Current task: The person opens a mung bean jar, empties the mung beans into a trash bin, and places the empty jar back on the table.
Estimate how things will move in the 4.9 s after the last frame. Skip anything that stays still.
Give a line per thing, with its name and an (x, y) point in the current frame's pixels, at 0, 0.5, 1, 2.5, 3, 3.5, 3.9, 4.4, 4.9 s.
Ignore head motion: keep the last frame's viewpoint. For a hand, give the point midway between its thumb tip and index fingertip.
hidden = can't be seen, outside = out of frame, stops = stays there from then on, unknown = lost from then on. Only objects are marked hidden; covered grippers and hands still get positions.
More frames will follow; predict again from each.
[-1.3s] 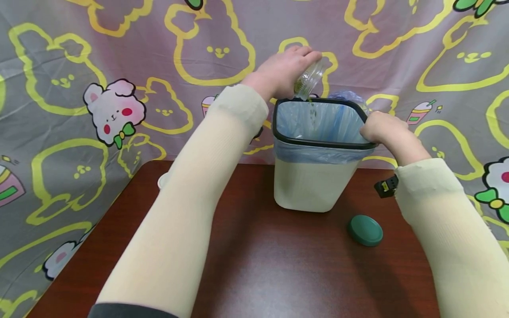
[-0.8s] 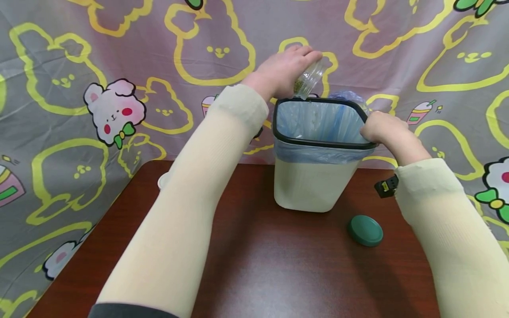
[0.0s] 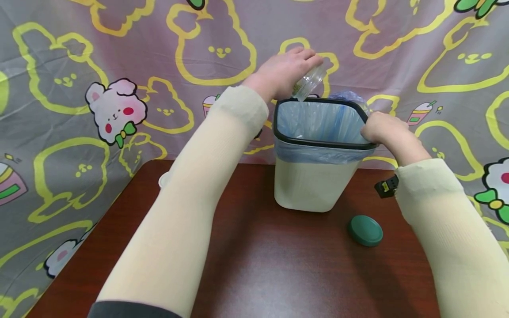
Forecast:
clear open jar: (309, 80) (312, 81) (311, 86) (318, 88) (324, 89) (319, 96) (313, 93) (316, 77) (313, 74)
left hand: (307, 72) (313, 73) (313, 74) (320, 73) (323, 72) (323, 80) (316, 77) stops

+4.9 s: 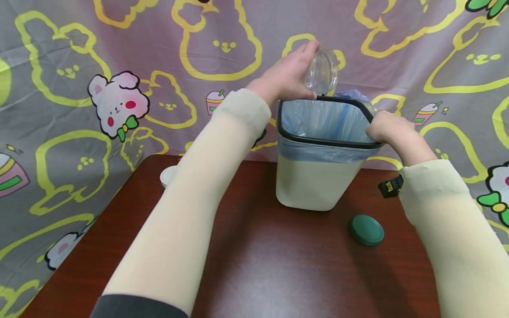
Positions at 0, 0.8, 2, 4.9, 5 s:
clear open jar: (321, 72) (316, 64) (243, 91) (229, 173) (229, 173)
left hand: (320, 73) (315, 68) (244, 85) (227, 173) (227, 173)

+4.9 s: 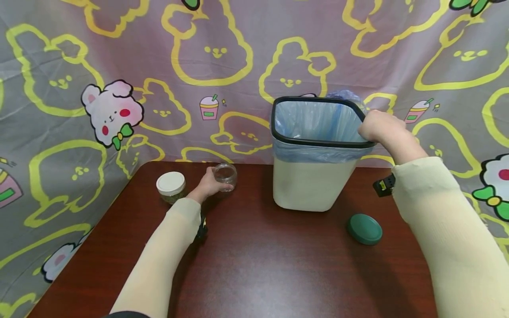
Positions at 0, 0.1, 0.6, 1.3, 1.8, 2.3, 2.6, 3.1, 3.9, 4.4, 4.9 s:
mung bean jar with white lid: (172, 188) (172, 188) (172, 188) (172, 188) (172, 188) (171, 189) (172, 189) (171, 189) (180, 185) (197, 185) (225, 194)
left hand: (224, 177) (223, 177) (219, 175) (200, 177) (169, 176) (167, 185) (169, 188) (170, 189) (181, 183) (199, 183) (226, 195)

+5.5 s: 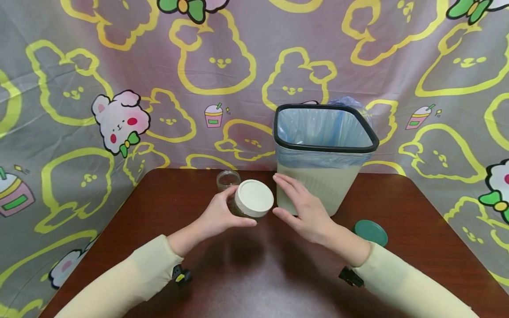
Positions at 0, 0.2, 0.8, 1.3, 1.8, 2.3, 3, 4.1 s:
mung bean jar with white lid: (252, 201) (256, 203) (261, 206) (264, 206) (264, 207) (265, 206) (265, 208) (266, 220)
left hand: (251, 205) (256, 207) (262, 212) (264, 212) (265, 212) (266, 211) (266, 213) (267, 229)
right hand: (272, 193) (270, 194) (264, 197) (265, 201) (267, 200) (270, 199) (269, 202) (268, 213)

